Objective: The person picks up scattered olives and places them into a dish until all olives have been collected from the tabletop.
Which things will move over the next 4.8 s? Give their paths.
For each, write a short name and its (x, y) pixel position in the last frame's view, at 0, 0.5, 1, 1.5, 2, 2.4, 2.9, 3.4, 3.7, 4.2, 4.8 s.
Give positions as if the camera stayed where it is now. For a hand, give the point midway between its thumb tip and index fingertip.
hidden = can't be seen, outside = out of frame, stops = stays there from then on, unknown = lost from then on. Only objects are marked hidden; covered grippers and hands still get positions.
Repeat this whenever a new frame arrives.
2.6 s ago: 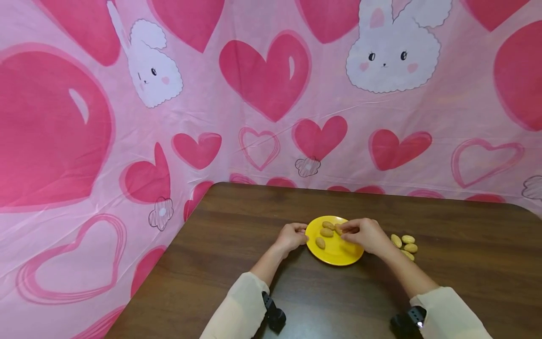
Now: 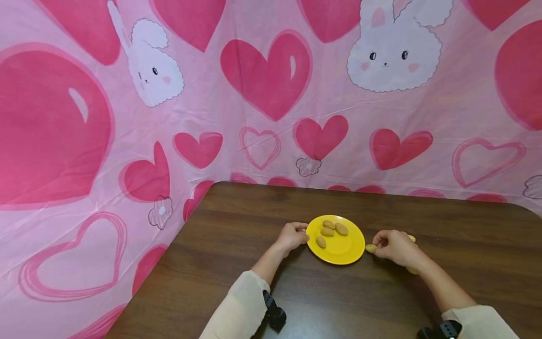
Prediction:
yellow-green olive: (371, 248) (369, 241) (360, 236) (349, 235) (338, 236) (332, 239) stops
right hand: (376, 255) (374, 247) (362, 239) (352, 240) (342, 241) (335, 242) (333, 244) (333, 242) (336, 242) (342, 240) (362, 234)

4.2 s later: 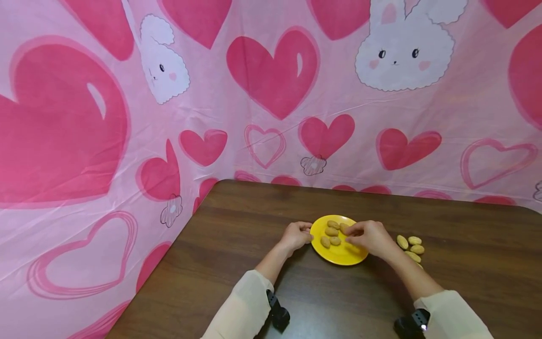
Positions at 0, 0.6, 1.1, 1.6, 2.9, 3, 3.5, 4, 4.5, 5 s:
yellow-green olive: (414, 240) (414, 240) (414, 240) (414, 240) (414, 240) (413, 241) (414, 239) (412, 233) (402, 229) (395, 228)
right hand: (347, 241) (368, 235) (386, 233) (407, 234) (421, 243) (421, 244) (423, 243) (419, 236) (407, 233) (400, 232)

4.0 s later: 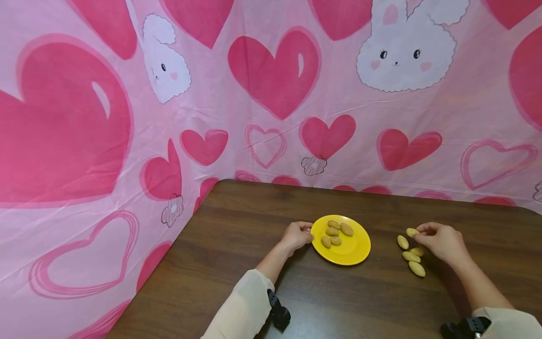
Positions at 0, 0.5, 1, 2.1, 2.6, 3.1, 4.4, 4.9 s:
yellow-green olive: (412, 233) (403, 229) (395, 228) (366, 228) (356, 230) (347, 236) stops
right hand: (420, 236) (408, 233) (401, 232) (370, 231) (360, 233) (351, 239) (353, 241) (368, 233)

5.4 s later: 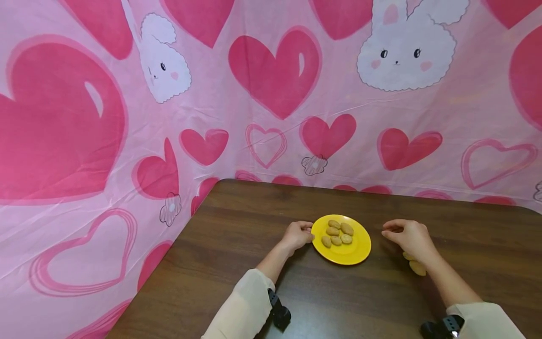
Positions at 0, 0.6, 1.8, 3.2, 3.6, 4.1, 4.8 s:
yellow-green olive: (404, 242) (404, 242) (402, 241) (388, 236) (378, 235) (366, 236) (358, 238)
right hand: (386, 233) (402, 236) (405, 242) (389, 238) (380, 238) (367, 237) (359, 240)

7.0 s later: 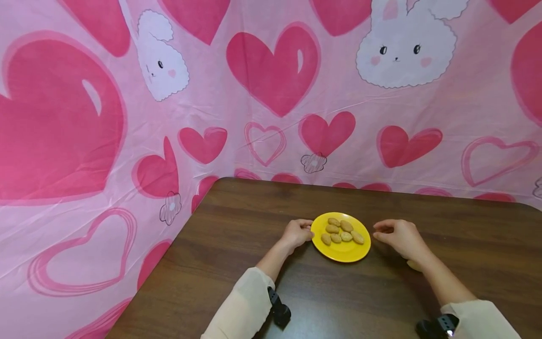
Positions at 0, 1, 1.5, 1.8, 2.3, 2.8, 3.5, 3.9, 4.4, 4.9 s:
yellow-brown olive: (415, 250) (415, 250) (415, 250) (413, 250) (412, 247) (405, 244) (387, 243) (377, 241) (364, 240) (351, 241)
right hand: (377, 234) (414, 241) (419, 249) (420, 252) (419, 252) (411, 248) (392, 247) (381, 246) (367, 244) (355, 246)

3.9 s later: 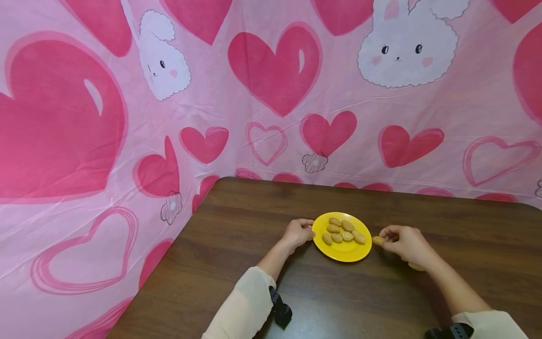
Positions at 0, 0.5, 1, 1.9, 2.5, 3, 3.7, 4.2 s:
yellow-brown olive: (379, 241) (365, 240) (352, 241) (341, 248) stops
right hand: (383, 246) (369, 244) (356, 245) (343, 251) (343, 250) (356, 248) (381, 248) (402, 254)

